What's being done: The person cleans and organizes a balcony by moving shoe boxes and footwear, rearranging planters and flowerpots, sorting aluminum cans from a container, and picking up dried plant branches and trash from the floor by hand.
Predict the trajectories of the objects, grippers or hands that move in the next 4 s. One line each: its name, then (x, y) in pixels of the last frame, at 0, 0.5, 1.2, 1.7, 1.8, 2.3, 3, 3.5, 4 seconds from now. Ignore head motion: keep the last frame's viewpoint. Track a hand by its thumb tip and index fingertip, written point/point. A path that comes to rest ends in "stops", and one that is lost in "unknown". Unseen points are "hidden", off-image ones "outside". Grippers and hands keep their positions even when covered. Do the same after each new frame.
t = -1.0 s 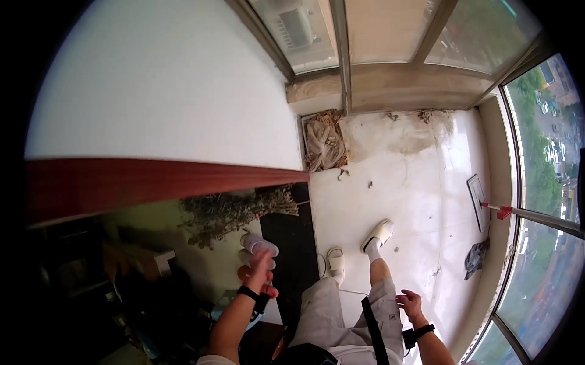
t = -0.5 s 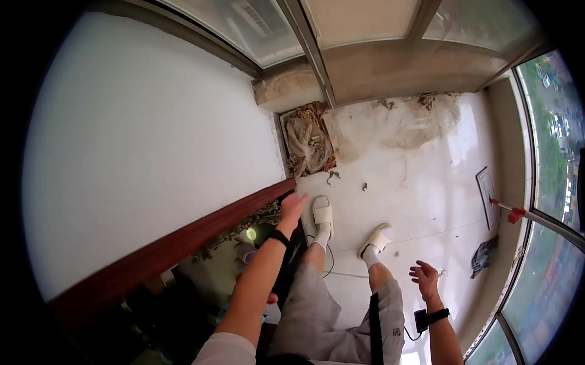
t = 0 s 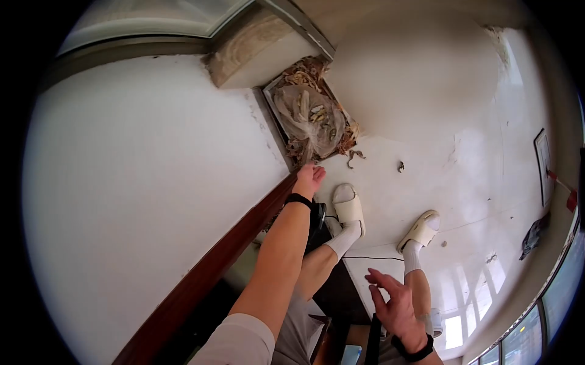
tray of dried scraps with a plastic bag: (309, 114) (309, 113) (326, 153) (329, 161) (327, 176) (245, 185) (260, 167) stops
left hand: (311, 163)/(314, 164) (324, 156)/(324, 152) (322, 212)/(321, 204) (306, 225)/(304, 214) (305, 237)/(303, 226) (259, 219)/(263, 215) (342, 176)/(335, 178) (325, 200)/(321, 201) (339, 250)/(338, 249)
right hand: (377, 288)/(376, 271) (411, 272)/(411, 257) (424, 268)/(420, 257) (451, 175)/(446, 169) (451, 165)/(445, 161) (430, 193)/(426, 186) (479, 187)/(474, 181) (469, 167)/(464, 163) (501, 188)/(496, 184)

